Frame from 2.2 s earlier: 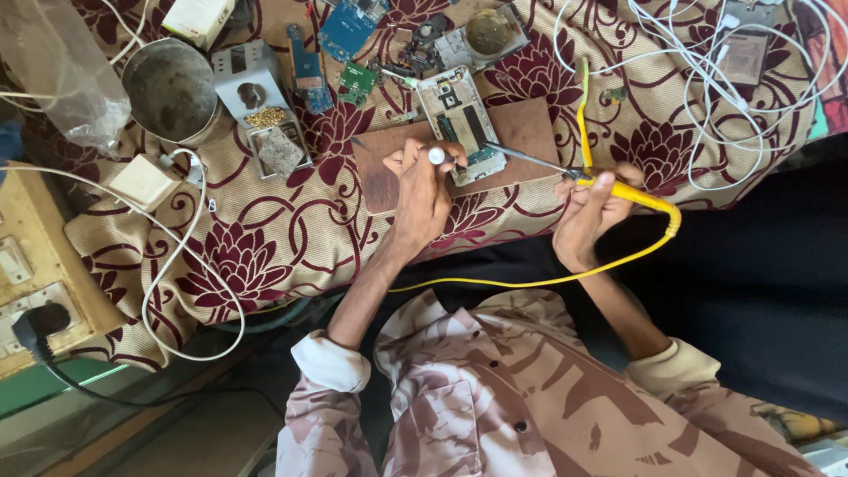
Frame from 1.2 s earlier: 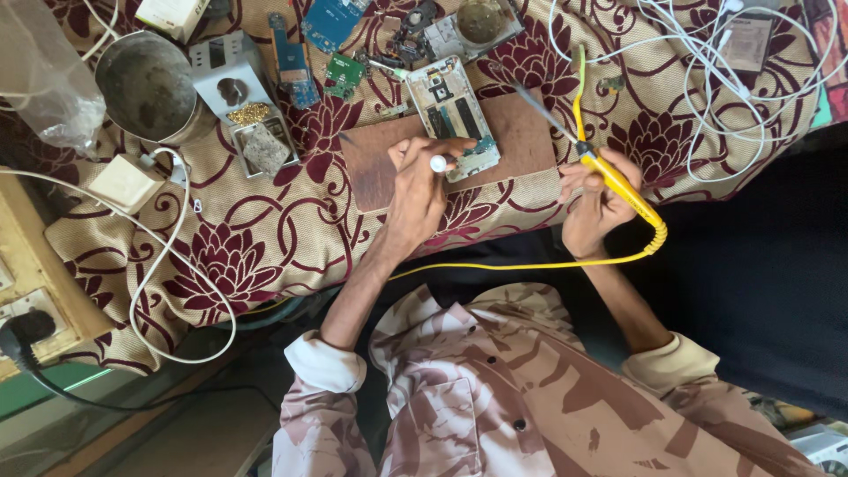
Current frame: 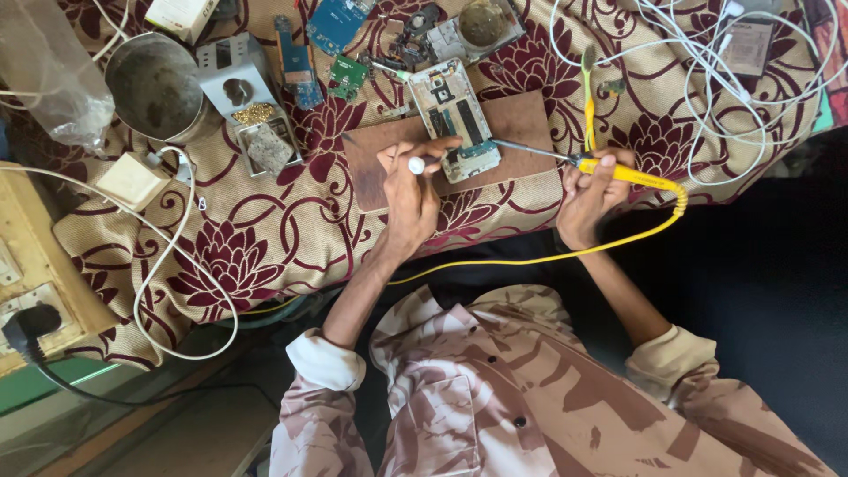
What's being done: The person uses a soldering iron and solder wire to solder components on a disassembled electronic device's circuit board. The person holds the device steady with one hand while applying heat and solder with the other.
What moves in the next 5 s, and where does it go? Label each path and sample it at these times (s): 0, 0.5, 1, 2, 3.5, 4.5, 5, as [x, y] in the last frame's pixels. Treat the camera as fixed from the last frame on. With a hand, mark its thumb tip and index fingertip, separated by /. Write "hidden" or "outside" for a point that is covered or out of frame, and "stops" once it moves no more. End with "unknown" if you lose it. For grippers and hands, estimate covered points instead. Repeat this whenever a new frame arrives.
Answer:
yellow soldering iron: [599, 168] [603, 179] [592, 179] [594, 188] [575, 187] stops
right hand: [612, 157]/[598, 160] [612, 166]/[602, 167] [597, 168]/[589, 168] [606, 180]/[598, 178] [572, 184]/[576, 174] [571, 187]/[575, 183] [573, 204]/[579, 178]

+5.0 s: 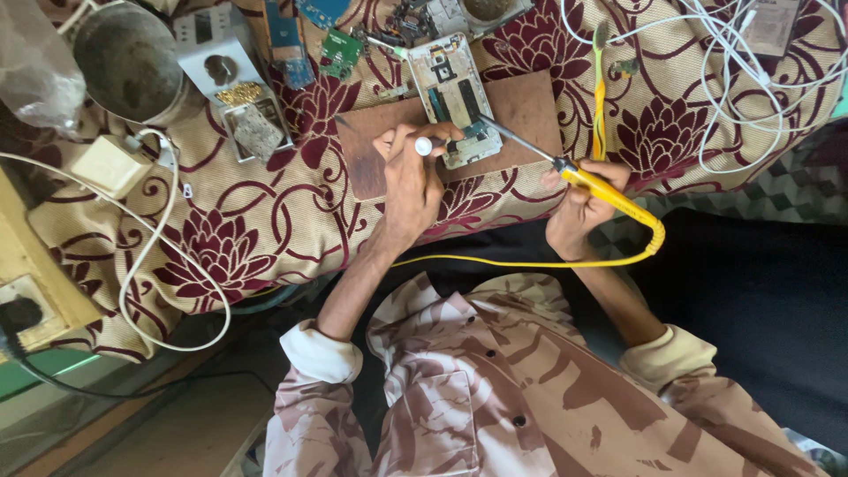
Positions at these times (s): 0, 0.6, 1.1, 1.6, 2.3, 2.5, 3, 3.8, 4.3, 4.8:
yellow soldering iron: [583, 180] [588, 158] [598, 142] [601, 133] [586, 146] [585, 145] [583, 143] [582, 147] [568, 161] [542, 142]
white-capped precision screwdriver: [424, 146] [431, 149] [403, 151] [419, 142] [421, 142] [418, 141] [419, 140] [421, 141] [423, 142] [428, 139]
right hand: [580, 194]/[586, 166] [602, 156]/[594, 146] [610, 149]/[604, 131] [624, 129]/[602, 122] [601, 133]/[586, 137] [599, 135]/[583, 137] [596, 133]/[580, 135] [590, 132]/[580, 138] [552, 142]/[563, 152] [522, 118]/[538, 139]

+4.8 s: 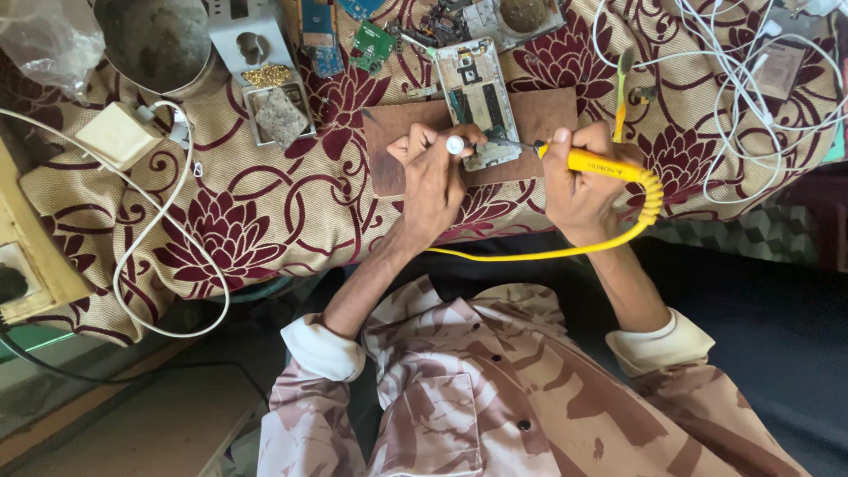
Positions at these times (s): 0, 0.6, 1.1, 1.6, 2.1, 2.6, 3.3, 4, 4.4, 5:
yellow soldering iron: [572, 159] [575, 148] [560, 142] [591, 109] [642, 123] [645, 78] [634, 13] [624, 4] outside outside
right hand: [556, 134]/[568, 156] [554, 118]/[560, 153] [540, 110]/[556, 149] [565, 91]/[576, 129] [663, 104]/[643, 116] [670, 56]/[645, 81] outside/[619, 8] outside/[622, 1] outside outside

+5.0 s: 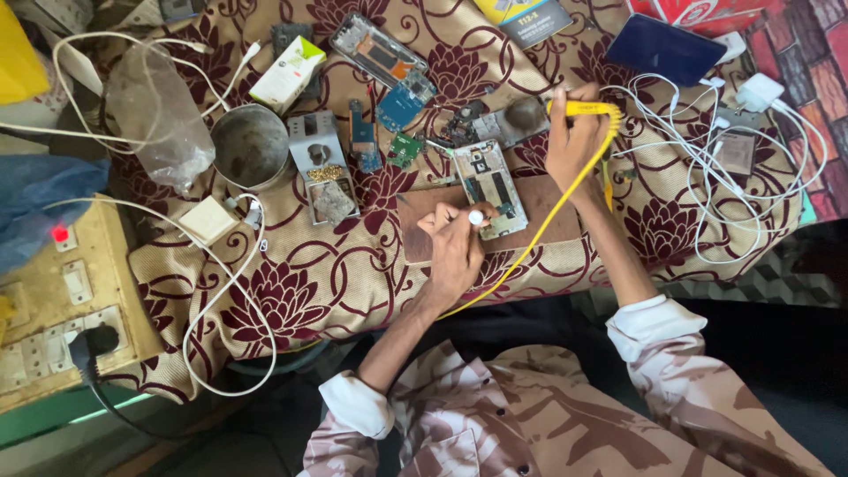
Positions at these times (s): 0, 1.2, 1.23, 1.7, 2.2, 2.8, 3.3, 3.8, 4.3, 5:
yellow soldering iron: [567, 107] [614, 226] [613, 227] [622, 227] [622, 225] [612, 239] [611, 239] [611, 242] [594, 194] [611, 214]
white-capped precision screwdriver: [476, 217] [469, 218] [471, 218] [462, 209] [456, 217] [463, 227] [475, 229] stops
left hand: [477, 227]/[493, 214] [470, 225]/[487, 204] [471, 223]/[487, 204] [477, 208]/[482, 208] [468, 217]/[474, 212] [472, 222]/[480, 220] [479, 222]/[488, 215] stops
right hand: [560, 95]/[563, 113] [629, 222]/[607, 216] [628, 223]/[607, 216] [642, 225]/[617, 215] [641, 224]/[615, 218] [622, 229]/[603, 233] [622, 227]/[609, 233] [601, 226]/[599, 236] [578, 177]/[585, 198] [625, 200]/[609, 206]

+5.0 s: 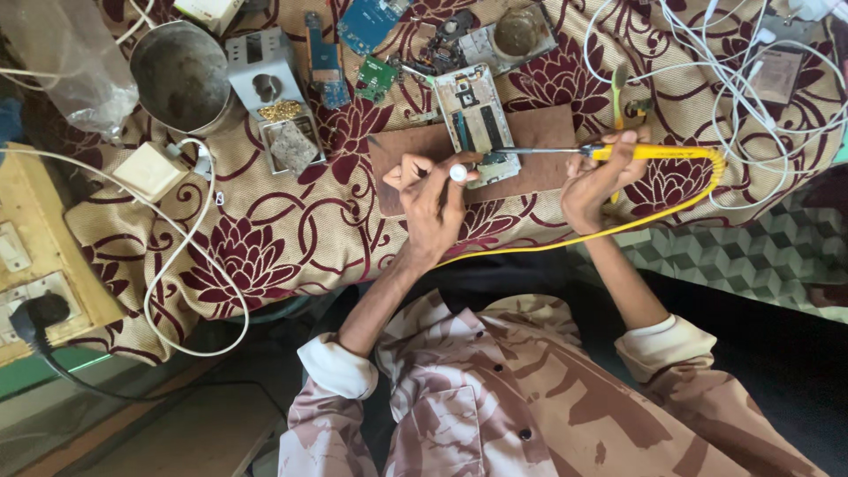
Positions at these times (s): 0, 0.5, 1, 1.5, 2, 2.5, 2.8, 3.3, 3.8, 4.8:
yellow soldering iron: [615, 152] [608, 159] [604, 142] [596, 126] [596, 123] [596, 126] [593, 123] [586, 114] [582, 108] [554, 118]
right hand: [633, 136]/[614, 143] [623, 141]/[609, 151] [597, 120]/[597, 136] [595, 101]/[595, 122] [589, 99]/[590, 122] [591, 104]/[588, 127] [586, 101]/[585, 121] [568, 95]/[576, 119] [549, 90]/[568, 121] [523, 97]/[545, 123]

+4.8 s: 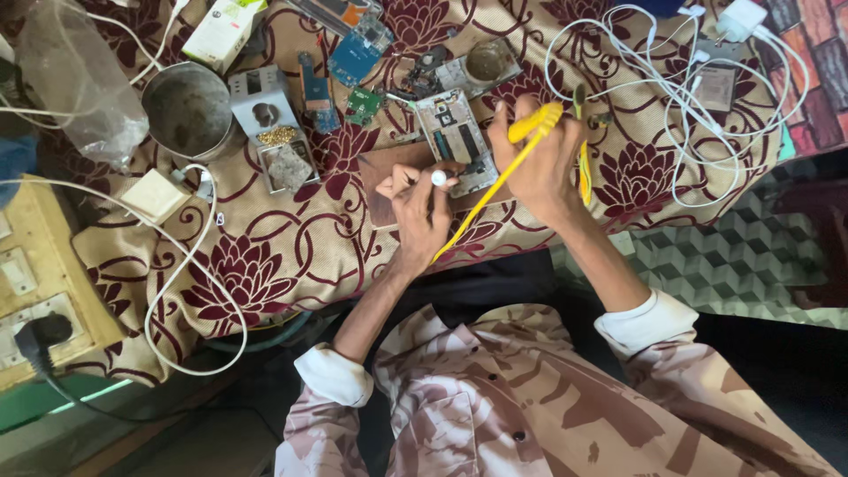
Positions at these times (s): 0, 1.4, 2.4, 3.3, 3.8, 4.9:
yellow soldering iron: [523, 129] [559, 64] [541, 73] [571, 162] [583, 159] [585, 162]
white-capped precision screwdriver: [439, 178] [447, 177] [448, 175] [410, 168] stops
left hand: [446, 181]/[456, 170] [447, 182]/[456, 169] [448, 180]/[456, 168] [427, 171]/[435, 163] [422, 169]/[430, 162] [430, 173]/[431, 167]
right hand: [495, 111]/[516, 133] [539, 45]/[547, 64] [513, 49]/[529, 73] [568, 156]/[560, 155] [589, 156]/[576, 153] [593, 157]/[575, 163]

